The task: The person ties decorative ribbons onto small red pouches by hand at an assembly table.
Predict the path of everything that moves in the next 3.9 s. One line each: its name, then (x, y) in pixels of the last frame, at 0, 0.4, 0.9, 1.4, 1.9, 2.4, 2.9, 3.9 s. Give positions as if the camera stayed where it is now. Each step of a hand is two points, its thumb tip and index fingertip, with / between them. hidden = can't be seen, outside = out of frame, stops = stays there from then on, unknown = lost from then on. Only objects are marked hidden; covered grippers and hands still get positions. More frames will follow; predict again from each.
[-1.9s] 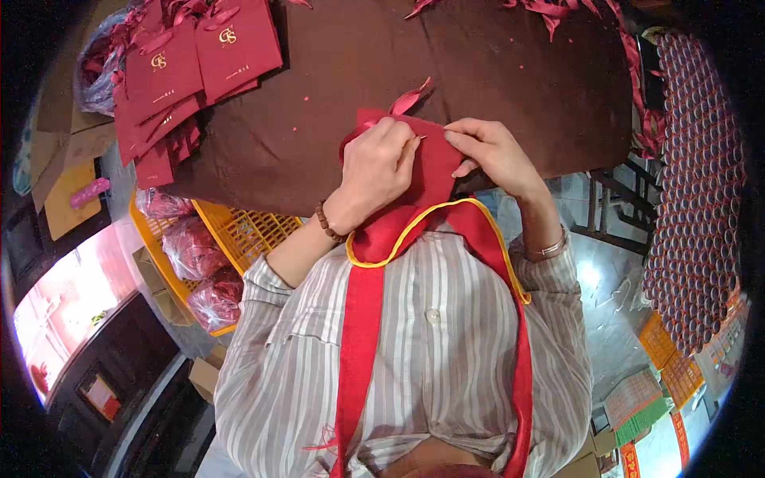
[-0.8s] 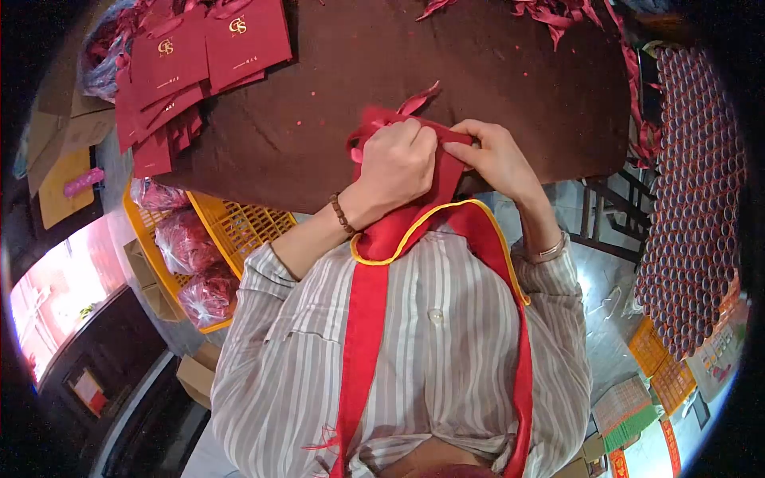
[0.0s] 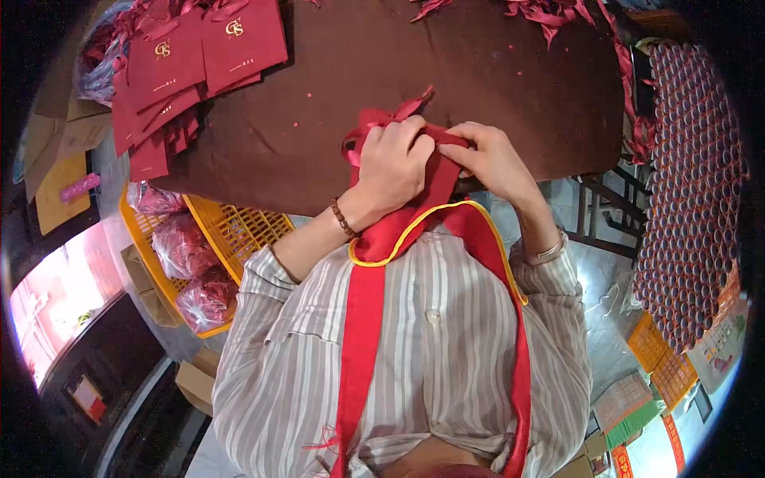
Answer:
small red paper gift bag with gold logo: (430, 179) (433, 181) (436, 186) (396, 187) (398, 185) (390, 176) (394, 166) (397, 168)
red satin ribbon: (351, 143) (352, 144) (352, 149) (375, 176) (383, 170) (441, 123) (413, 135) (391, 120)
left hand: (425, 153)/(423, 145) (427, 156)/(424, 150) (433, 159)/(428, 151) (425, 131)/(415, 131) (425, 131)/(421, 131) (520, 36)/(514, 40) (404, 93)/(369, 92) (392, 83)/(385, 98)
right hand: (444, 148)/(444, 140) (446, 151)/(453, 151) (449, 156)/(450, 145) (434, 153)/(439, 142) (438, 155)/(442, 144) (423, 163)/(427, 153) (431, 155)/(430, 140) (394, 121)/(393, 115)

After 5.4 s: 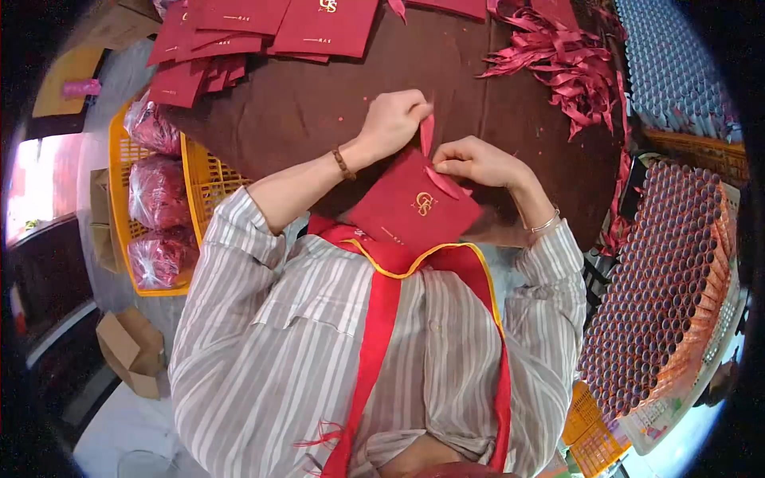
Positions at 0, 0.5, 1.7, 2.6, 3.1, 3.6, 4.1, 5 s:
small red paper gift bag with gold logo: (415, 207) (426, 177) (463, 177) (452, 173) (452, 173) (452, 173) (452, 173) (433, 186)
red satin ribbon: (433, 167) (456, 123) (469, 106) (455, 103) stops
red satin ribbon: hidden hidden hidden (488, 31) (398, 9) (378, 76) (408, 133) (324, 128)
left hand: (431, 110)/(422, 112) (414, 121)/(426, 129) (420, 159)/(425, 117) (446, 18)/(447, 1) outside (381, 135)/(400, 128) (417, 148)/(425, 115) (420, 144)/(421, 137)
right hand: (440, 170)/(439, 172) (463, 147)/(459, 150) (493, 167)/(497, 158) (465, 163)/(475, 147) (486, 152)/(493, 141) (448, 170)/(458, 133) (390, 162)/(388, 162) (442, 153)/(458, 144)

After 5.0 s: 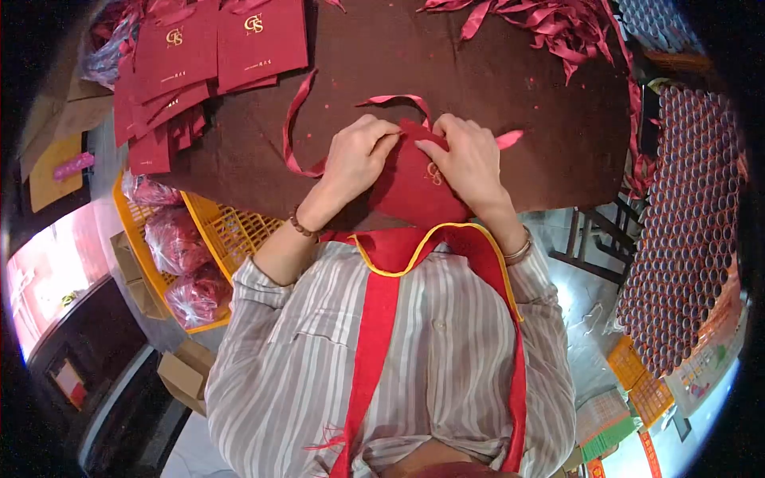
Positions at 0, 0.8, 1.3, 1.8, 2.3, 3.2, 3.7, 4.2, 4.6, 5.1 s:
small red paper gift bag with gold logo: (421, 179) (416, 194) (417, 196) (420, 206) (416, 211) (407, 202) (398, 214) (398, 217) (397, 216) (404, 203)
red satin ribbon: (290, 155) (298, 175) (303, 176) (302, 180) (308, 176) (294, 146) (336, 186) (339, 181) (370, 192) (368, 182)
left hand: (394, 138)/(394, 130) (399, 150)/(395, 147) (404, 149)/(401, 144) (401, 168)/(401, 160) (403, 170)/(403, 161) (398, 135)/(397, 133) (392, 173)/(395, 174) (402, 175)/(401, 174) (450, 102)/(449, 106) (399, 74)/(399, 64)
right hand: (422, 140)/(438, 125) (423, 148)/(410, 146) (424, 155)/(412, 147) (421, 151)/(416, 146) (423, 154)/(416, 147) (416, 165)/(418, 154) (401, 188)/(404, 175) (406, 193)/(407, 178) (397, 189)/(396, 175) (407, 174)/(402, 154)

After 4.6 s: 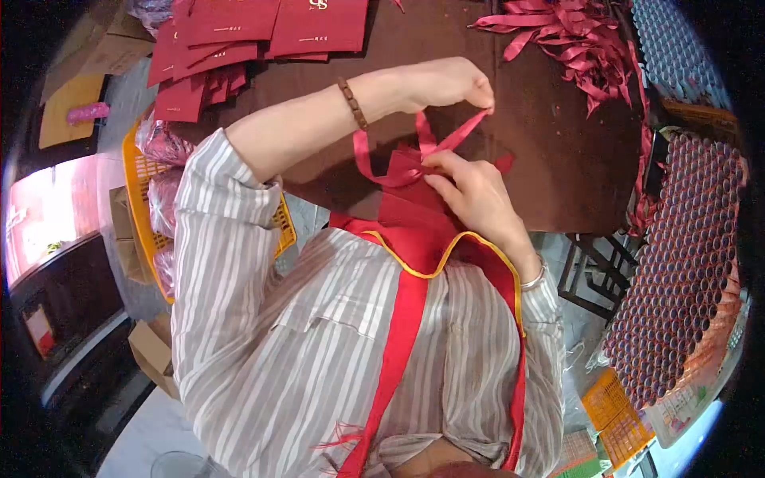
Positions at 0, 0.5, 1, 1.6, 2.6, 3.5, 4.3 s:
small red paper gift bag with gold logo: (426, 203) (431, 194) (439, 192) (441, 195) (442, 198) (454, 205) (461, 211)
red satin ribbon: (400, 178) (401, 168) (401, 160) (401, 138) (457, 141) (459, 142) (464, 144)
left hand: (491, 108)/(488, 113) (449, 75)/(449, 68) (365, 173)/(376, 157) (301, 119)/(330, 110) (444, 175)/(450, 168) (464, 178)/(460, 177) (463, 179)/(460, 180)
right hand: (431, 177)/(431, 165) (438, 168)/(437, 148) (481, 186)/(492, 163) (480, 196)/(490, 172) (472, 176)/(480, 174) (480, 185)/(473, 178) (478, 186)/(476, 176)

